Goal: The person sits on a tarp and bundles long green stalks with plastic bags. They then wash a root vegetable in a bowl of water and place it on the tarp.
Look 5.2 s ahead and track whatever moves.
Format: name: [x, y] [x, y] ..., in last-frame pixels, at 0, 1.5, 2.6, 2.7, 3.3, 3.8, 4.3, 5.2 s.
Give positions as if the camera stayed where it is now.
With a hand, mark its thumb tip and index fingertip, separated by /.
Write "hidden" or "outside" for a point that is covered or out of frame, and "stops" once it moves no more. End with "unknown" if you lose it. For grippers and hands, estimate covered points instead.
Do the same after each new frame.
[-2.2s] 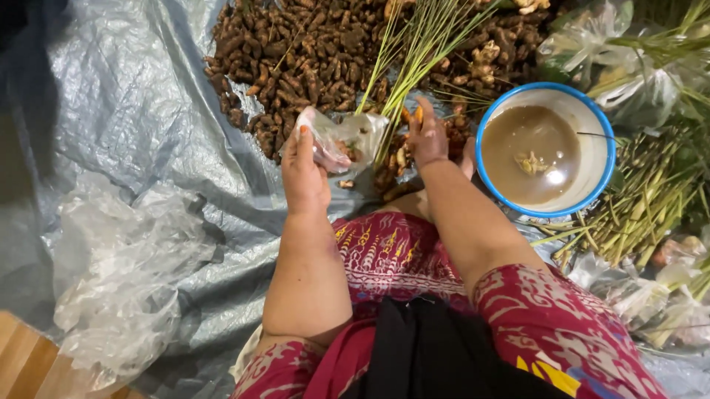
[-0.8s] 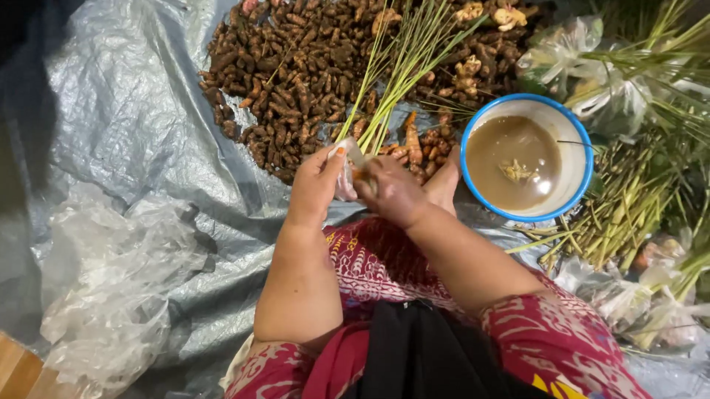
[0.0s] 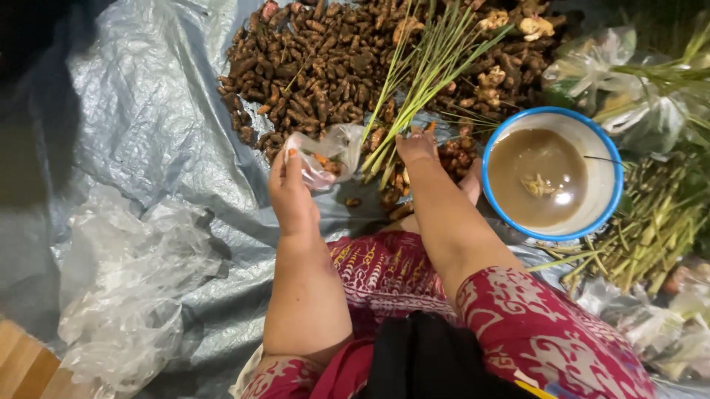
clear plastic bag of spices: [326, 157] [342, 161] [360, 177] [378, 187] [452, 307] [367, 359] outside outside
bunch of lemongrass stalks: [419, 98] [447, 91] [529, 139] [541, 178] outside [425, 301] [434, 350] outside
left hand: [295, 153]/[294, 143] [309, 154]/[306, 143] [327, 163]/[322, 147] [346, 171]/[341, 155] [421, 279]/[423, 261] [327, 343]/[318, 337] outside outside
right hand: [398, 133]/[412, 128] [426, 136]/[427, 136] [501, 143]/[497, 138] [494, 208]/[493, 200] [600, 355]/[593, 346] [376, 369]/[390, 352] [362, 366]/[357, 352] outside

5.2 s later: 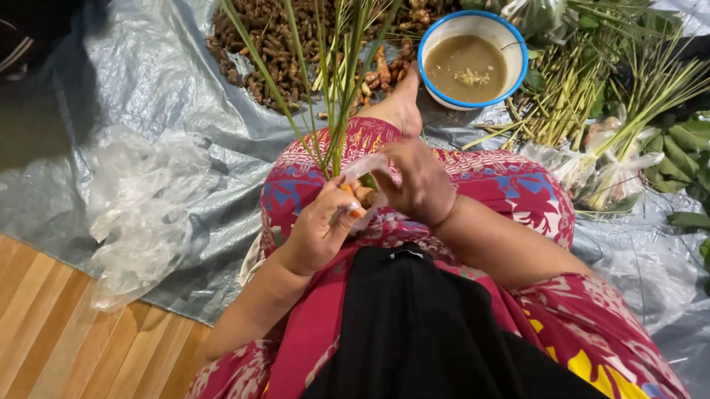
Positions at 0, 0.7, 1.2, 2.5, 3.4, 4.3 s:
clear plastic bag of spices: [359, 195] [371, 217] [371, 219] [366, 218] [365, 213] [372, 209]
bunch of lemongrass stalks: [338, 116] [407, 131] [373, 127] [365, 125] [371, 126] [374, 127]
left hand: [359, 211]/[359, 210] [364, 203]/[367, 191] [359, 207]/[362, 193] [364, 205]/[381, 192] [361, 205]/[374, 179] [363, 204]/[360, 189]
right hand: [377, 180]/[374, 162] [386, 213]/[380, 202] [384, 213]/[385, 206] [371, 202]/[367, 180] [366, 200]/[364, 188] [373, 189]/[373, 191]

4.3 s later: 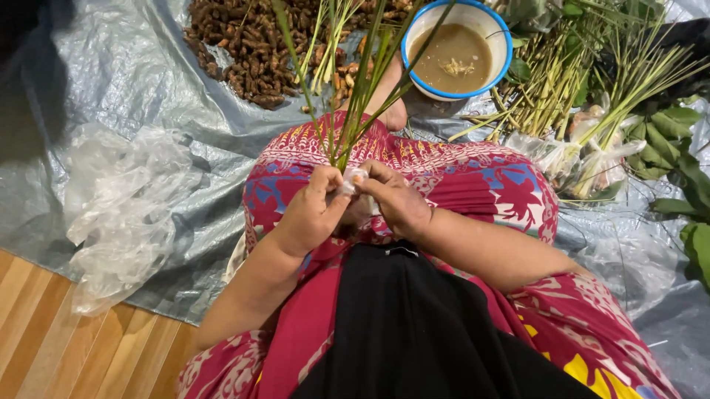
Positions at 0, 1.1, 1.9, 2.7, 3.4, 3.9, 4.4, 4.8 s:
clear plastic bag of spices: [355, 202] [344, 202] [344, 199] [350, 205] [343, 206] [332, 210] [344, 221] [347, 220]
left hand: [345, 197]/[342, 181] [340, 194]/[336, 181] [324, 193]/[325, 187] [340, 206]/[346, 174] [337, 195]/[340, 182] [329, 195]/[322, 195] [339, 205]/[342, 209] [336, 202]/[340, 207]
right hand: [355, 180]/[355, 183] [347, 200]/[345, 177] [352, 182]/[351, 181] [361, 190]/[355, 181] [354, 186]/[350, 178] [343, 212]/[336, 202] [339, 198]/[332, 188] [342, 202]/[339, 192]

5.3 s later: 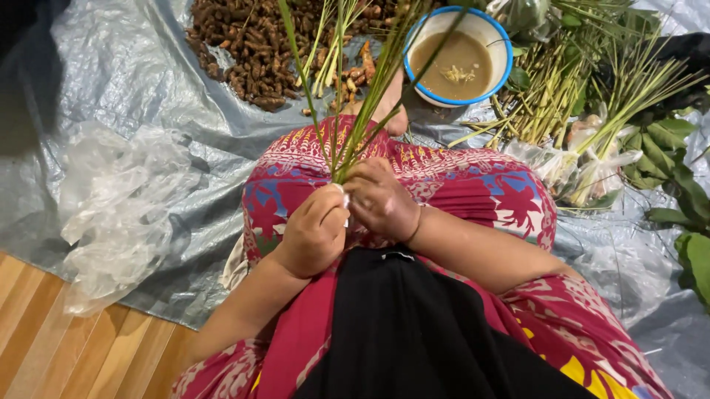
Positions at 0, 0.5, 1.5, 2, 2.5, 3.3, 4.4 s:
clear plastic bag of spices: [349, 219] [342, 202] [362, 199] [387, 175] [401, 161] [521, 108] outside
bunch of lemongrass stalks: [359, 124] [388, 110] [431, 103] [377, 73] [480, 56] [701, 54] outside
left hand: [346, 205]/[346, 211] [318, 207]/[317, 215] [324, 197]/[330, 211] [367, 161]/[374, 166] [419, 141]/[425, 154] [398, 100]/[397, 98] [373, 107]/[363, 95]
right hand: [344, 193]/[343, 192] [365, 160]/[370, 169] [406, 143]/[409, 147] [392, 140]/[394, 132] [407, 168]/[418, 141] [536, 81]/[542, 73] outside

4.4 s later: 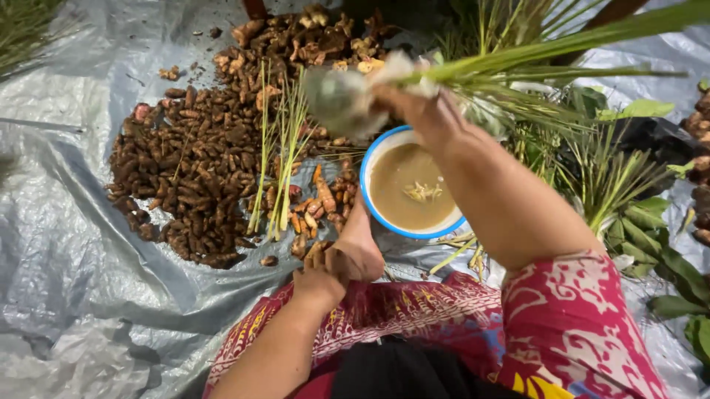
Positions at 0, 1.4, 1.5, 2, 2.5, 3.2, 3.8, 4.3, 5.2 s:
clear plastic bag of spices: [346, 100] [511, 107] [521, 105] [557, 106] [557, 106] [555, 106] [680, 114] [387, 210] [405, 95]
bunch of lemongrass stalks: [510, 64] [498, 80] [502, 75] [545, 99] [545, 99] [663, 119] outside [542, 141] [504, 63]
right hand: [372, 86]/[374, 90] [551, 110]/[520, 100] [536, 104]/[532, 82] [591, 176]/[594, 164] [589, 160]/[586, 154] [575, 110]/[576, 119] outside [414, 196]/[412, 185] [431, 80]/[434, 90]

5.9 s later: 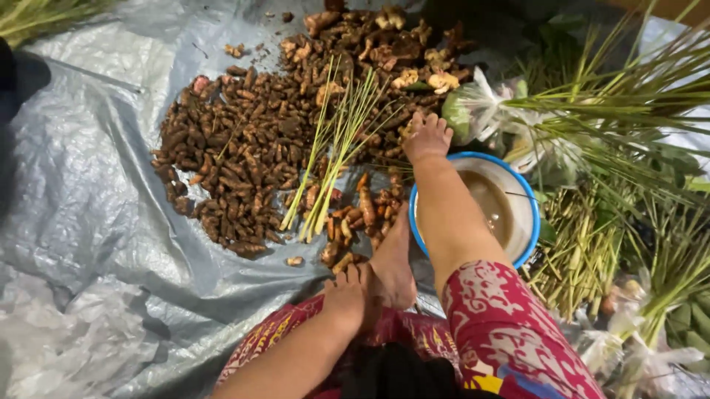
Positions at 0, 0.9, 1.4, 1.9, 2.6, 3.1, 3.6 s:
knobby ginger root: [410, 131] [446, 243] [407, 220] [413, 220] [433, 236] [435, 237] [432, 227]
small ginger piece: hidden hidden [479, 230] [465, 239] [460, 236] [482, 219] [484, 222]
left hand: [364, 294]/[362, 266] [430, 241]/[423, 216] [400, 220]/[397, 206] [406, 232]/[400, 206] [422, 244]/[419, 214] [427, 246]/[423, 216] [427, 236]/[414, 210]
right hand: [407, 140]/[417, 117] [447, 242]/[453, 220] [484, 231]/[489, 218] [465, 245]/[463, 241] [449, 239]/[454, 235] [481, 209]/[478, 225] [487, 222]/[486, 211]

